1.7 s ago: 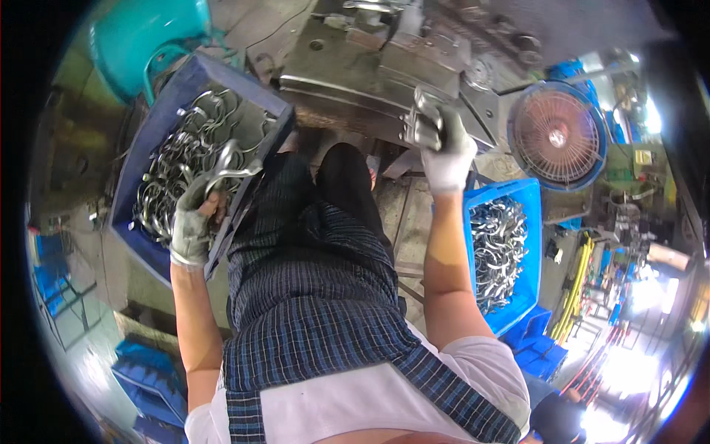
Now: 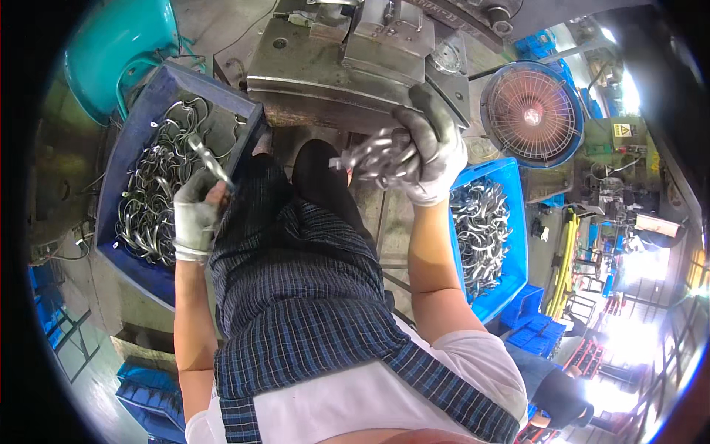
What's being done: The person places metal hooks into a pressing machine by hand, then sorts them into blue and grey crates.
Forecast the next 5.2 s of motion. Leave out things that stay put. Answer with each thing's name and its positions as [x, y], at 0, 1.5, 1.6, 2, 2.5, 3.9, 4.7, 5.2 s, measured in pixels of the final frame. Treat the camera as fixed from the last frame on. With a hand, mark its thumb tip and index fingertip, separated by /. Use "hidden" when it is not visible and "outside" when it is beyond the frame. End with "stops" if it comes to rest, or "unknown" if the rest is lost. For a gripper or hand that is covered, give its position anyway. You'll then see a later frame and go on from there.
bunch of metal hooks: [383, 158] [505, 156] [488, 163] [458, 174] hidden hidden hidden hidden
bunch of metal hooks: hidden hidden hidden hidden hidden hidden [152, 222] [165, 201]
left hand: [224, 180]/[224, 179] [170, 234]/[159, 229] [181, 224]/[168, 219] [189, 201]/[173, 195] [178, 208]/[176, 213] [147, 240]/[136, 238] [179, 222]/[173, 210] [159, 204]/[161, 194]
right hand: [395, 131]/[406, 108] [505, 139]/[501, 134] [495, 161]/[490, 151] [476, 156]/[473, 146] [494, 256]/[507, 243] [444, 192]/[449, 177] [409, 171]/[408, 157] [215, 202]/[208, 191]

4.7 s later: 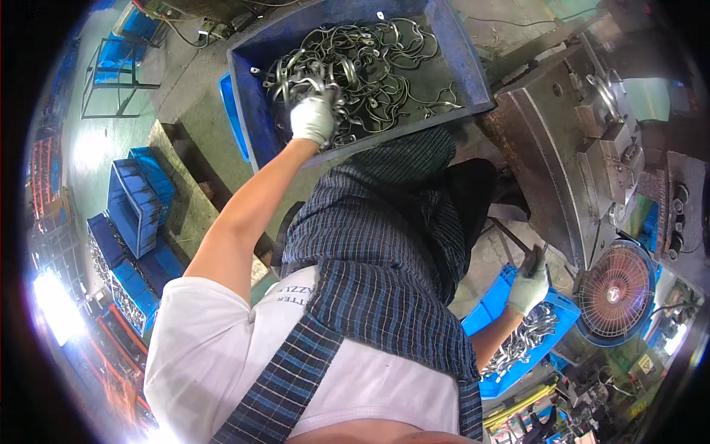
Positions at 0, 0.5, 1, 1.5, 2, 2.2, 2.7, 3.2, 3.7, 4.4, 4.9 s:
bunch of metal hooks: [304, 82] [343, 82] [329, 101] [309, 86] [319, 100] [341, 96] [362, 94] [379, 135] [328, 125] [430, 127] [450, 134]
bunch of metal hooks: hidden hidden hidden [415, 91] [589, 230] [605, 215] [602, 215] [411, 171] [588, 209] [564, 209] [450, 191]
left hand: [328, 106]/[332, 92] [337, 79]/[343, 73] [328, 95]/[337, 83] [311, 69]/[320, 67] [325, 84]/[327, 72] [339, 80]/[343, 76] [351, 93]/[356, 81] [382, 142]/[396, 125] [334, 89]/[339, 97] [436, 118]/[439, 124] [461, 140]/[464, 135]
right hand: [531, 257]/[539, 247] [411, 141]/[412, 126] [370, 86]/[355, 82] [414, 86]/[403, 86] [585, 230]/[573, 221] [599, 215]/[588, 210] [600, 209]/[596, 204] [437, 166]/[430, 138] [597, 226]/[597, 219] [569, 213]/[577, 207] [482, 173]/[491, 158]

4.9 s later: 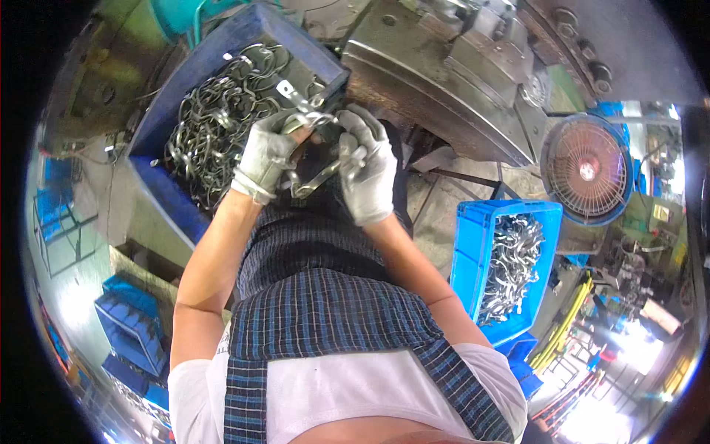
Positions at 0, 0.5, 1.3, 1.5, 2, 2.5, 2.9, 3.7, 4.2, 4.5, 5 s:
bunch of metal hooks: [302, 124] [322, 145] [254, 184] [258, 185] [264, 181] [291, 151] [314, 113] [288, 151] [283, 148] [298, 141] [376, 130]
bunch of metal hooks: [327, 172] [334, 169] [469, 164] [502, 139] [494, 112] [500, 110] [385, 185] [490, 142] [485, 118] [484, 123] [377, 174]
left hand: [313, 123]/[317, 117] [331, 144]/[332, 132] [249, 162]/[254, 157] [250, 169]/[255, 163] [255, 166]/[260, 159] [271, 138]/[280, 121] [314, 107]/[316, 102] [298, 155]/[302, 151] [287, 148]/[290, 148] [303, 143]/[307, 141] [376, 146]/[381, 130]
right hand: [348, 139]/[347, 120] [340, 162]/[337, 137] [486, 166]/[478, 162] [508, 139]/[506, 134] [495, 115]/[508, 105] [498, 120]/[511, 110] [404, 175]/[406, 139] [508, 140]/[510, 127] [502, 112]/[499, 102] [495, 119]/[499, 110] [376, 156]/[386, 126]

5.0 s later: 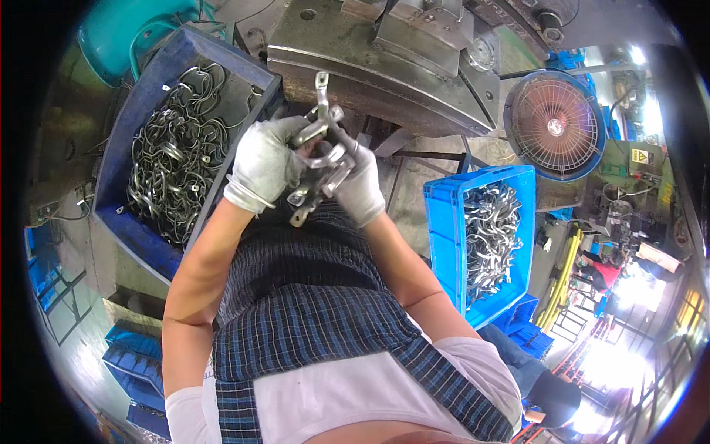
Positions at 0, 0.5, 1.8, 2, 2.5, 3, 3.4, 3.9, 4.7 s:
bunch of metal hooks: [311, 133] [243, 172] [280, 128] [223, 166] [212, 165] [247, 137] [313, 106] hidden hidden
bunch of metal hooks: [322, 178] [437, 105] [359, 150] [433, 115] [439, 95] [458, 140] [329, 175] [432, 113] [424, 91]
left hand: [314, 150]/[316, 132] [241, 173]/[251, 173] [278, 131]/[284, 118] [231, 166]/[229, 144] [215, 177]/[210, 165] [261, 160]/[250, 153] [302, 126]/[301, 119] [190, 121]/[196, 115] [168, 158]/[167, 140]
right hand: [317, 159]/[322, 126] [450, 97]/[453, 86] [362, 146]/[363, 119] [444, 110]/[451, 94] [449, 84]/[454, 74] [459, 132]/[473, 101] [326, 151]/[326, 128] [447, 102]/[456, 89] [431, 92]/[443, 81]

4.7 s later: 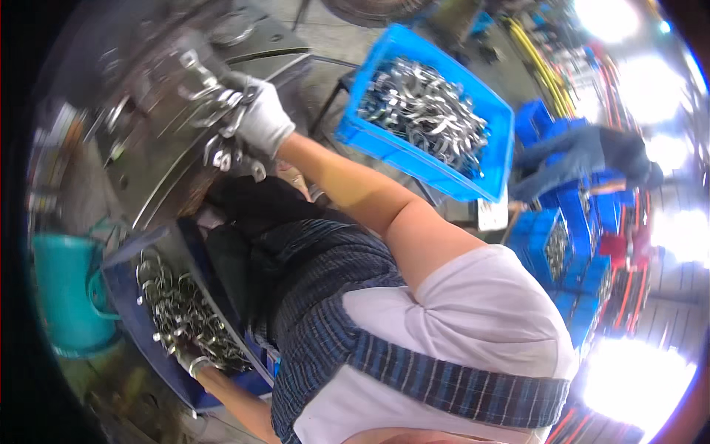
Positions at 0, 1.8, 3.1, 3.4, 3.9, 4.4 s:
curved metal hook: hidden hidden [213, 76] [215, 82] [212, 203] [212, 125]
curved metal hook: hidden hidden [200, 280] [196, 280] [215, 145] [210, 68]
left hand: [191, 330]/[177, 322] [220, 267]/[221, 259] [209, 282]/[211, 279] [199, 280]/[202, 277] [165, 279]/[164, 265] outside
right hand: [225, 108]/[223, 89] [232, 265]/[228, 260] [216, 95]/[218, 98] [212, 102]/[221, 104] [222, 163]/[207, 158] [212, 94]/[211, 87]

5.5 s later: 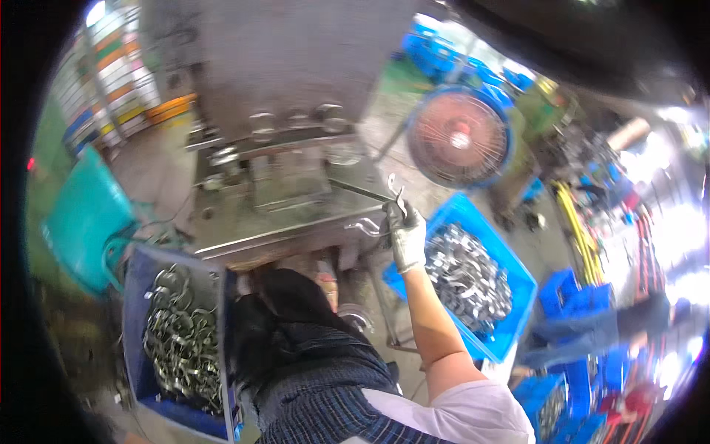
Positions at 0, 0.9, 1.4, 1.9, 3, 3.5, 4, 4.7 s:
bunch of metal hooks: hidden hidden hidden hidden [190, 382] [181, 395] [189, 361] [162, 372]
left hand: [108, 341]/[103, 332] [127, 255]/[127, 247] [130, 268]/[130, 261] [203, 391]/[197, 393] [186, 383]/[194, 386] [189, 392]/[190, 397] [197, 364]/[193, 359] [161, 366]/[162, 358]
right hand: [384, 205]/[382, 203] [429, 291]/[436, 277] [430, 333]/[433, 322] [379, 313]/[367, 300] [332, 294]/[325, 292] [346, 304]/[340, 301] [271, 339]/[262, 334] [183, 360]/[179, 350]

